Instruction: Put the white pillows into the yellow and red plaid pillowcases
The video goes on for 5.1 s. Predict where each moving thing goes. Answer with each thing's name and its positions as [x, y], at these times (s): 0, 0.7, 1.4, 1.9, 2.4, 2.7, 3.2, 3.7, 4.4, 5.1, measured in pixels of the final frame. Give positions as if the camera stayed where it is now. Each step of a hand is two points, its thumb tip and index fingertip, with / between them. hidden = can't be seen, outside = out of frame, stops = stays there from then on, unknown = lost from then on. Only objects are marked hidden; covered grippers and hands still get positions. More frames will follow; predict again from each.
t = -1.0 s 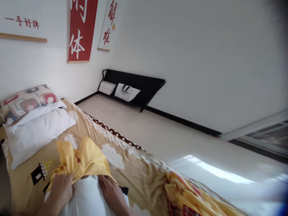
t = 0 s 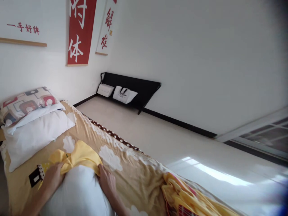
white pillow: [80, 193] [75, 186] [82, 174] [84, 178] [81, 173] [80, 175] [78, 181] [78, 183] [73, 188] hidden
yellow pillowcase: [77, 157] [75, 153] [85, 147] [87, 149] [82, 186] [74, 181] [82, 169] [82, 164] [82, 166] hidden
left hand: [62, 170]/[64, 169] outside/[99, 184] [88, 179]/[94, 169] [57, 153]/[58, 154] [64, 154]/[65, 157] [66, 156]/[65, 159] [59, 155]/[56, 160] [54, 160]/[51, 170] [41, 175]/[37, 188] unknown
right hand: [101, 176]/[97, 170] [104, 172]/[104, 170] [107, 168]/[104, 161] [114, 174]/[110, 166] [108, 158]/[103, 146] [103, 161]/[96, 152] [104, 162]/[98, 156] [93, 172]/[84, 172] [101, 135]/[99, 136] [124, 145]/[117, 142]

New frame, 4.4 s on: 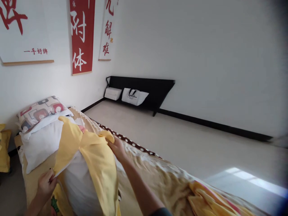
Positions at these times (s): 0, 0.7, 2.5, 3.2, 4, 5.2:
white pillow: [82, 185] hidden [88, 195] [88, 188] [80, 178] [101, 165]
yellow pillowcase: [90, 165] hidden [76, 169] [71, 172] [64, 173] [90, 171]
right hand: [107, 136]/[106, 138] [130, 146]/[124, 143] [138, 163]/[129, 162] [98, 162]/[102, 151] [99, 151]/[93, 141] [128, 169]/[127, 168]

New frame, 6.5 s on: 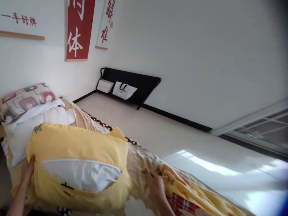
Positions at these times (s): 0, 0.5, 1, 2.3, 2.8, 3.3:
white pillow: [81, 174] [75, 168] [83, 184] hidden [62, 184] [56, 191]
yellow pillowcase: [79, 165] [71, 167] [78, 178] hidden [55, 183] [57, 186]
left hand: [34, 155]/[36, 157] [37, 164]/[38, 168] [38, 176]/[40, 179] unknown
right hand: [144, 169]/[142, 174] [105, 171]/[102, 172] [125, 195]/[127, 204] unknown

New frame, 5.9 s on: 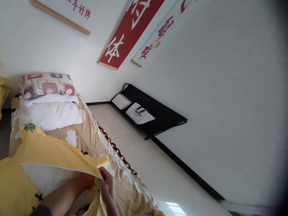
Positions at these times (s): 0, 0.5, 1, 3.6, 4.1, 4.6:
white pillow: hidden hidden [47, 173] [52, 186] [52, 178] [52, 170]
yellow pillowcase: [54, 171] [50, 171] [47, 171] [48, 180] [44, 177] [47, 173]
right hand: [94, 172]/[97, 178] [98, 160]/[95, 159] unknown

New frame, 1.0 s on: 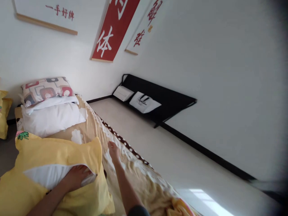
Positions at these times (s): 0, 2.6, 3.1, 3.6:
white pillow: [56, 176] [63, 188] [62, 180] [61, 172]
yellow pillowcase: [56, 174] [58, 182] [55, 181] [56, 176]
left hand: [89, 187]/[93, 175] outside unknown

